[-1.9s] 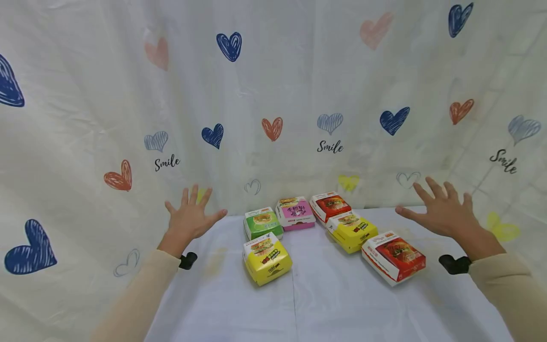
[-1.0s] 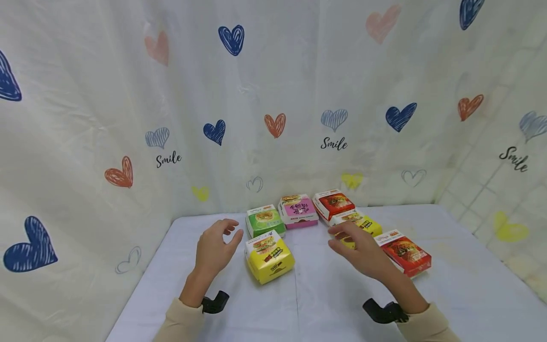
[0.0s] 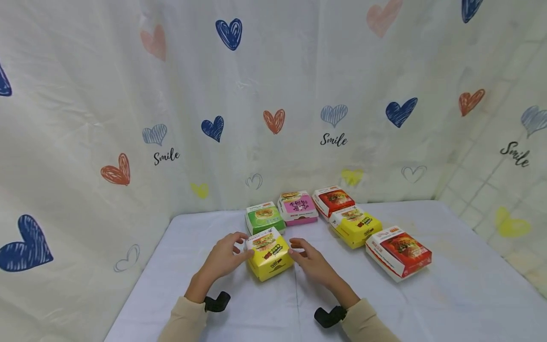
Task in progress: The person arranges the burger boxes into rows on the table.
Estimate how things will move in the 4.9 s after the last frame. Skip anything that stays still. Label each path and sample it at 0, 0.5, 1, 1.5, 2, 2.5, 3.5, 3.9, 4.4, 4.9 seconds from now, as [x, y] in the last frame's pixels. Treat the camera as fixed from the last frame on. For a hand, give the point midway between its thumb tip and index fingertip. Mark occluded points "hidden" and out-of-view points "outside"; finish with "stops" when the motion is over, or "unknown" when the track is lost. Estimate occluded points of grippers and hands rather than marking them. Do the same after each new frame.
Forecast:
left hand: [259, 246] [262, 251] [265, 255] [267, 255] [268, 257] [268, 256] [263, 255] [261, 253] [258, 249] [263, 251]

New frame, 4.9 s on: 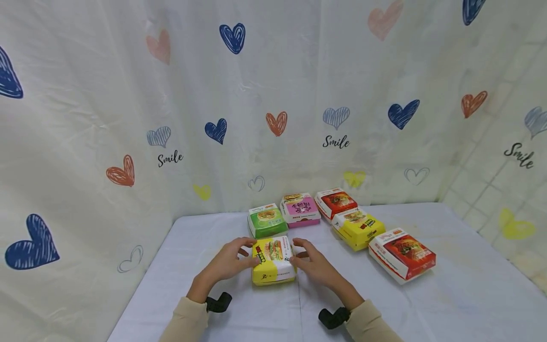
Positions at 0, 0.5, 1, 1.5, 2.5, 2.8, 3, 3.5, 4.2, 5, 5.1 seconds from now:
left hand: [266, 252] [268, 256] [268, 256] [266, 256] [261, 249] [261, 249] [263, 249] [264, 250] [263, 247] [251, 231] [251, 229]
right hand: [298, 250] [296, 249] [295, 250] [296, 251] [297, 253] [294, 252] [293, 252] [292, 253] [291, 253] [301, 236] [300, 231]

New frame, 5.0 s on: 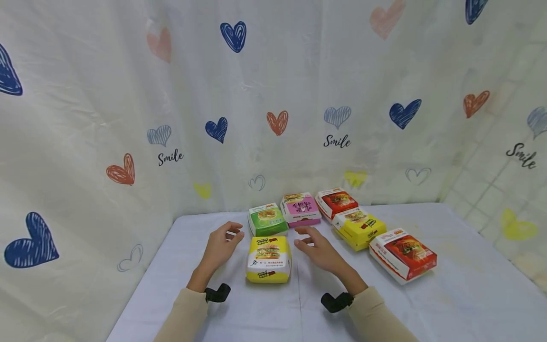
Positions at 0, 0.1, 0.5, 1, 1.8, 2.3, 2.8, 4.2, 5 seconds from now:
left hand: [251, 231] [251, 229] [258, 222] [259, 221] [253, 221] [247, 219] [252, 221] [259, 220] [260, 220]
right hand: [301, 236] [300, 231] [293, 226] [287, 226] [282, 227] [282, 215] [274, 213] [280, 219] [282, 221]

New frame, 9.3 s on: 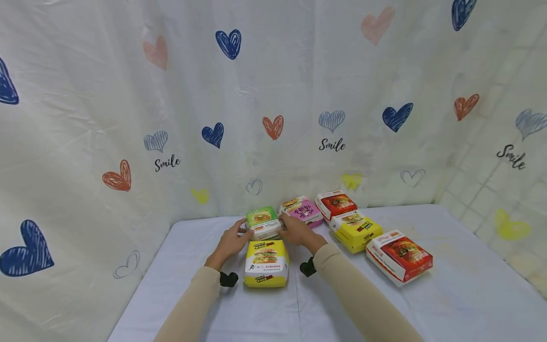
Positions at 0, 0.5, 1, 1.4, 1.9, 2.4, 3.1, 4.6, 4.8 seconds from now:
left hand: [257, 225] [256, 225] [257, 225] [257, 225] [258, 224] [257, 224] [258, 224] [298, 207] [303, 206]
right hand: [285, 226] [285, 229] [286, 230] [287, 231] [288, 232] [290, 233] [290, 234] [321, 217] [325, 216]

